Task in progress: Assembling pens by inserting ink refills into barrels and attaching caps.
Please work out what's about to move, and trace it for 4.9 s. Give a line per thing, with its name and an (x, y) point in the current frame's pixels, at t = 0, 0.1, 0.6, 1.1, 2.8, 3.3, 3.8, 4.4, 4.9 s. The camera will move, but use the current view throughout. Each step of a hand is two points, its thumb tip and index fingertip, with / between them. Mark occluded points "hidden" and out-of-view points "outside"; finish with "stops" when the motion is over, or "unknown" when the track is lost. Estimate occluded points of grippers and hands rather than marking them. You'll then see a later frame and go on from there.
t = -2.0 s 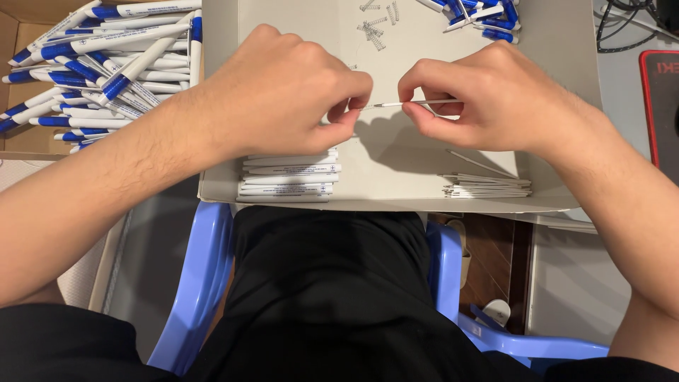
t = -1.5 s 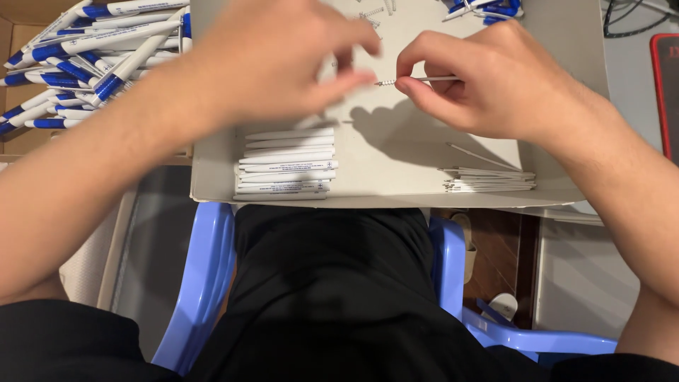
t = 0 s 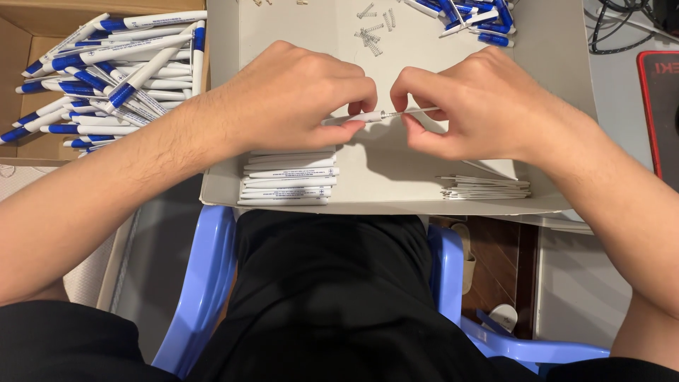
thin white ink refill: (416, 111) (416, 111) (402, 109) hidden hidden hidden hidden hidden hidden
white pen barrel: (350, 120) (350, 120) (348, 119) (347, 70) (384, 96) (383, 99) (395, 68) (393, 68) (390, 74)
blue pen cap with white clip: hidden hidden hidden hidden (386, 127) (388, 134) (398, 111) (396, 112) (394, 118)
left hand: (357, 119)/(354, 113) (358, 120)/(354, 114) (356, 119)/(355, 113) (337, 75)/(372, 39) unknown
right hand: (416, 117)/(405, 106) (419, 118)/(404, 110) (403, 110)/(383, 103) (476, 21)/(467, 32) (385, 145)/(387, 138) (386, 155)/(390, 137) (390, 132)/(395, 112) (392, 136)/(398, 112) (388, 141)/(399, 124)

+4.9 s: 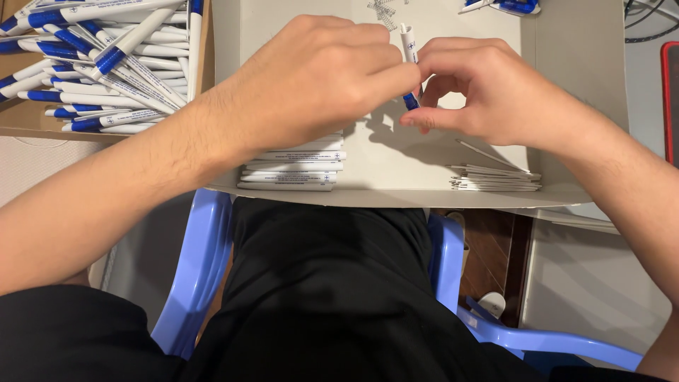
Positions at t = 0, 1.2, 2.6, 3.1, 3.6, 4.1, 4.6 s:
white pen barrel: (410, 51) (412, 63) (372, 51) (373, 65) (378, 69) (380, 81) (379, 78)
blue pen cap with white clip: (411, 101) hidden (444, 54) (438, 70) (437, 73) (433, 83) (432, 78)
left hand: (376, 69)/(380, 84) (410, 71)/(386, 103) (386, 57)/(398, 54) (385, 71)/(395, 67) (383, 78)/(398, 69) (384, 92)/(399, 81) (395, 100)/(398, 72)
right hand: (402, 126)/(416, 107) (405, 125)/(409, 113) (429, 64)/(431, 52) (420, 83)/(426, 65) (420, 88)/(422, 73) (416, 96)/(413, 82) (420, 87)/(433, 61)

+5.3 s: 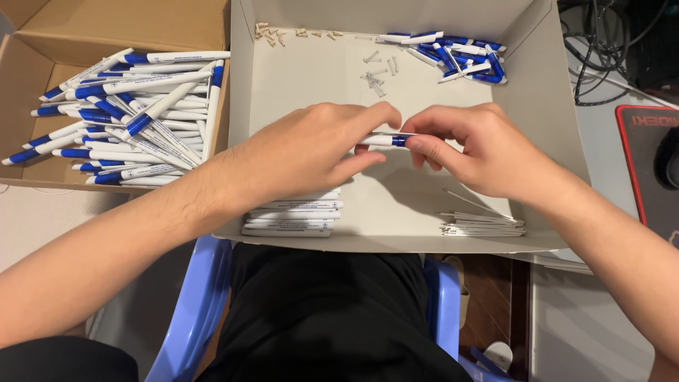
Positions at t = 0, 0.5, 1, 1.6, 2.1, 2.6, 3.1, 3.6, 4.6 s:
white pen barrel: (369, 140) (370, 134) (380, 137) (381, 139) (377, 139) (375, 143) (372, 143) (374, 145) (113, 86)
left hand: (382, 161)/(390, 132) (380, 140)/(371, 141) (381, 145)/(385, 141) (384, 146)/(382, 145) (383, 151)/(392, 134) (386, 151)/(389, 134) (382, 157)/(386, 135) (372, 149)/(375, 154) (73, 2)/(53, 35)
right hand: (412, 140)/(406, 148) (410, 146)/(405, 139) (411, 143)/(411, 146) (416, 137)/(414, 150) (419, 131)/(424, 167) (416, 135)/(422, 168) (418, 139)/(422, 169) (408, 149)/(413, 152) (415, 155)/(427, 167)

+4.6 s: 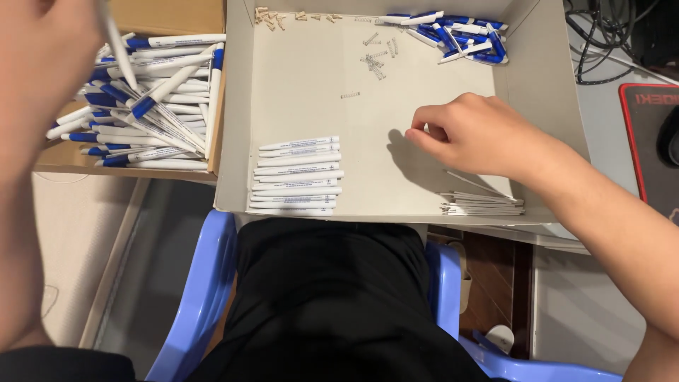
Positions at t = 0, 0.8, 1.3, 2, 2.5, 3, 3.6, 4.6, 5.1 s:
white pen barrel: (119, 51) (151, 96) (141, 111) stops
thin white ink refill: (480, 186) (479, 184) (463, 156) (439, 114) (441, 113) (430, 121) (422, 137) (424, 135) (431, 131)
small metal spring: (350, 94) (350, 94) (350, 94) (350, 94) (354, 96) (371, 126) (378, 140) (393, 138) (399, 134)
white pen barrel: (299, 142) (299, 142) (299, 142) (299, 142) (299, 142) hidden hidden hidden (319, 137)
left hand: outside/(56, 18) (146, 97)/(129, 102) (144, 95)/(135, 101) (334, 76)/(338, 70) (339, 85)/(342, 93) (356, 125)/(356, 121) (362, 135)/(360, 136) (367, 112)/(361, 107) (301, 133)/(307, 135)
right hand: (413, 134)/(426, 147) (459, 168)/(474, 176) (459, 156)/(465, 162) (433, 118)/(428, 119) (432, 117)/(428, 119) (416, 125)/(413, 127) (406, 138)/(405, 142) (407, 141)/(408, 142) (418, 136)/(415, 134)

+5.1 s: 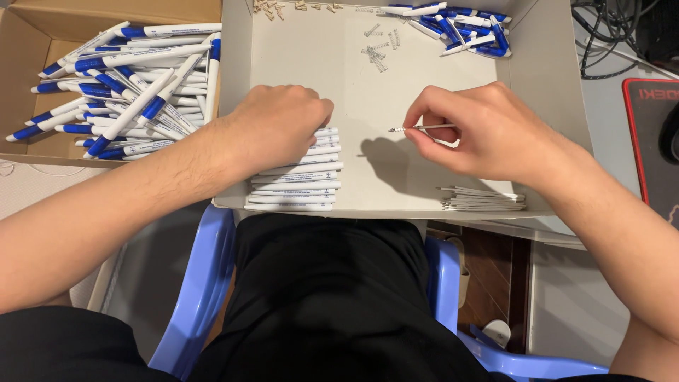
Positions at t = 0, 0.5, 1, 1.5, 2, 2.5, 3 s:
thin white ink refill: (433, 127) (438, 129) (439, 128) (417, 123) (412, 121) (397, 116) hidden
white pen barrel: (318, 133) (331, 120) (359, 129) (361, 135) (360, 135) (360, 131) (339, 66)
left hand: (300, 128)/(306, 130) (327, 119)/(331, 118) (360, 135)/(367, 126) (363, 142)/(370, 130) (363, 142)/(371, 130) (367, 139)/(382, 116) (334, 82)/(360, 46)
right hand: (420, 132)/(416, 130) (420, 134)/(430, 133) (427, 136)/(436, 134) (414, 129)/(401, 127) (424, 119)/(396, 114) (416, 118)/(406, 105) (471, 48)/(460, 42)

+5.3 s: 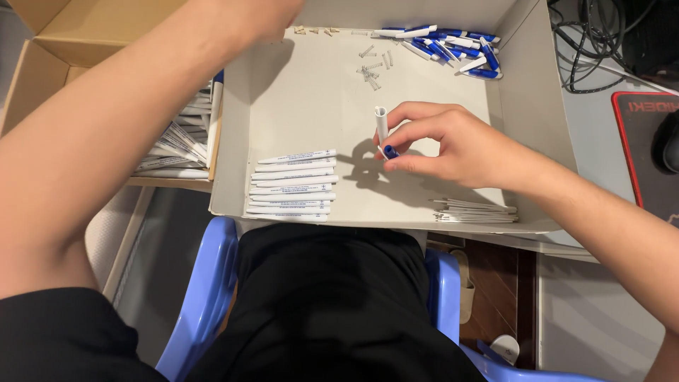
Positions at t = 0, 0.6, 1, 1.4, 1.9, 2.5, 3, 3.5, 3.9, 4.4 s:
white pen barrel: (382, 127) (381, 125) (388, 119) (392, 118) (391, 122) (391, 127) (390, 130) (387, 133) (361, 103) (355, 140)
blue pen cap with white clip: (390, 153) (391, 150) (393, 145) (391, 149) (393, 154) (394, 154) (395, 156) (391, 159) (409, 136) (410, 140)
small beige plastic click piece: hidden hidden hidden (383, 142) (388, 151) hidden hidden (389, 158) (405, 134) hidden
right hand: (387, 169)/(380, 164) (388, 166)/(382, 158) (388, 163)/(384, 151) (387, 170)/(394, 151) (385, 173)/(393, 157) (384, 173)/(397, 157) (387, 172)/(396, 160) (386, 175)/(390, 161) (400, 149)/(416, 144) (398, 152)/(401, 143)

